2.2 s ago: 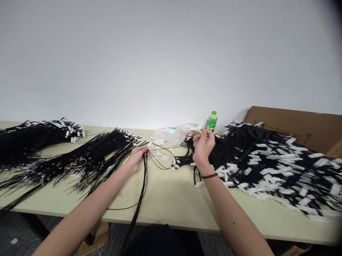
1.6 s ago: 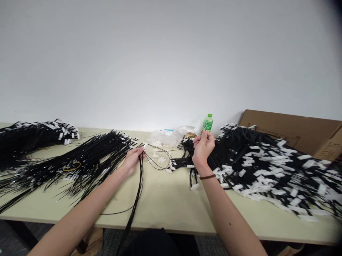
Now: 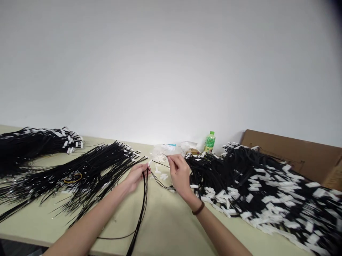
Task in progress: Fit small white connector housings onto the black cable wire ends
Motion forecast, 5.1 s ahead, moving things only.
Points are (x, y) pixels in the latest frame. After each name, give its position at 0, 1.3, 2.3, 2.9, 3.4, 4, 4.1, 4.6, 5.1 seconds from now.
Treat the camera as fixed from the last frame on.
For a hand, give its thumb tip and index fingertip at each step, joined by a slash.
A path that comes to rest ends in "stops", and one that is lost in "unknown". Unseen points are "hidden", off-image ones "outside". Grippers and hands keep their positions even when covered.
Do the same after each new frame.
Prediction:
black wire bundle with white connector housing: (147, 170) (148, 168) (148, 168) (155, 165) (155, 171) stops
left hand: (151, 164)/(150, 167) (151, 163)/(150, 165) (151, 163)/(151, 164) (157, 162)/(157, 166) (157, 167)/(157, 170) (154, 169)/(155, 171) (154, 168)/(155, 170) (154, 169)/(156, 172) (154, 170)/(156, 173)
right hand: (171, 158)/(166, 159) (162, 176)/(158, 176) (164, 175)/(159, 175) (163, 198)/(158, 198) unknown

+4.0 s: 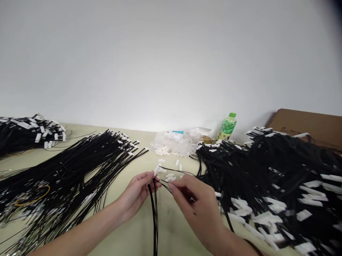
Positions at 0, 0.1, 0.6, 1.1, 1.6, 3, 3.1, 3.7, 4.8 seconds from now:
black wire bundle with white connector housing: (153, 180) (152, 180) (153, 181) (153, 183) (153, 183) (159, 186) (159, 186) (147, 178) (149, 180)
left hand: (156, 174)/(157, 176) (155, 173)/(157, 175) (155, 174)/(158, 178) (155, 175)/(158, 179) (155, 174)/(158, 179) (160, 179)/(162, 185) (160, 179)/(162, 185) (150, 169)/(152, 175) (153, 171)/(153, 174)
right hand: (174, 186)/(171, 193) (166, 182)/(165, 189) (170, 186)/(168, 192) (212, 143)/(216, 150) (245, 134)/(254, 143) (175, 181)/(176, 190) (175, 180)/(176, 189) (181, 223)/(182, 236) (184, 180)/(190, 201)

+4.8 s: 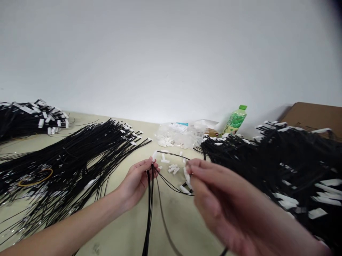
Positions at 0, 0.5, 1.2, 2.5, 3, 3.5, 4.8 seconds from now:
black wire bundle with white connector housing: (152, 167) (153, 168) (157, 172) (154, 170) (157, 171) (159, 173) (163, 179)
left hand: (155, 160)/(156, 163) (157, 161)/(158, 164) (159, 163)/(163, 169) (156, 163)/(158, 166) (161, 165)/(162, 168) (163, 166)/(164, 171) (167, 170)/(167, 179)
right hand: (194, 166)/(201, 190) (165, 195)/(161, 200) (164, 198)/(158, 193) (246, 123)/(241, 120) (180, 167)/(178, 174) (180, 167)/(179, 175) (179, 171)/(179, 181)

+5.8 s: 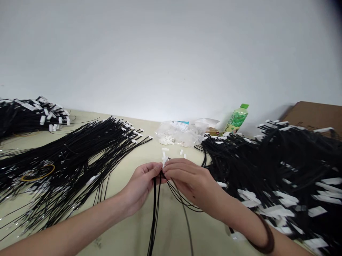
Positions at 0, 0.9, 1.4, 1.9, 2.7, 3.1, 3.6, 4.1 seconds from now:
left hand: (165, 164)/(166, 171) (163, 163)/(164, 168) (164, 162)/(164, 168) (164, 162)/(165, 168) (163, 161)/(164, 169) (163, 162)/(164, 171) (166, 167)/(167, 176) (165, 161)/(165, 164)
right hand: (173, 177)/(164, 179) (191, 153)/(191, 159) (184, 161)/(185, 170) (184, 162)/(185, 170) (181, 162)/(186, 172) (179, 165)/(178, 170) (176, 167)/(180, 174) (170, 183)/(164, 182)

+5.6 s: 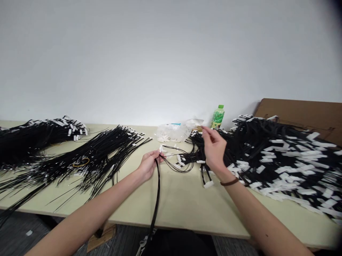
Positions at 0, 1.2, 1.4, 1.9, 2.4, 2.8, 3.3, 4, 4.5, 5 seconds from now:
left hand: (161, 151)/(162, 153) (163, 151)/(164, 153) (163, 151)/(164, 153) (163, 151)/(163, 153) (164, 151)/(164, 153) (164, 150)/(164, 153) (165, 152)/(165, 156) (168, 155)/(168, 159) (165, 154)/(166, 156) (166, 156)/(167, 154)
right hand: (203, 132)/(200, 129) (176, 151)/(176, 154) (176, 151)/(177, 155) (176, 151)/(178, 157) (176, 152)/(178, 157) (175, 152)/(176, 157) (174, 152)/(174, 155) (175, 155)/(175, 159) (168, 162)/(162, 159) (163, 167)/(160, 168)

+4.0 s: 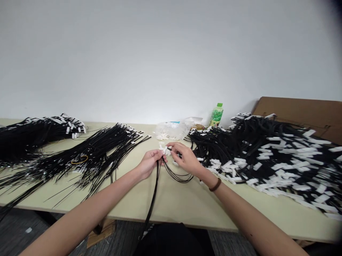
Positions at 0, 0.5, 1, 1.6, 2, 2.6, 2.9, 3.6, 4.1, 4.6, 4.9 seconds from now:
right hand: (173, 152)/(173, 156) (166, 160)/(160, 156) (161, 164)/(158, 165) (187, 135)/(186, 137) (201, 130)/(199, 128) (174, 151)/(174, 156) stops

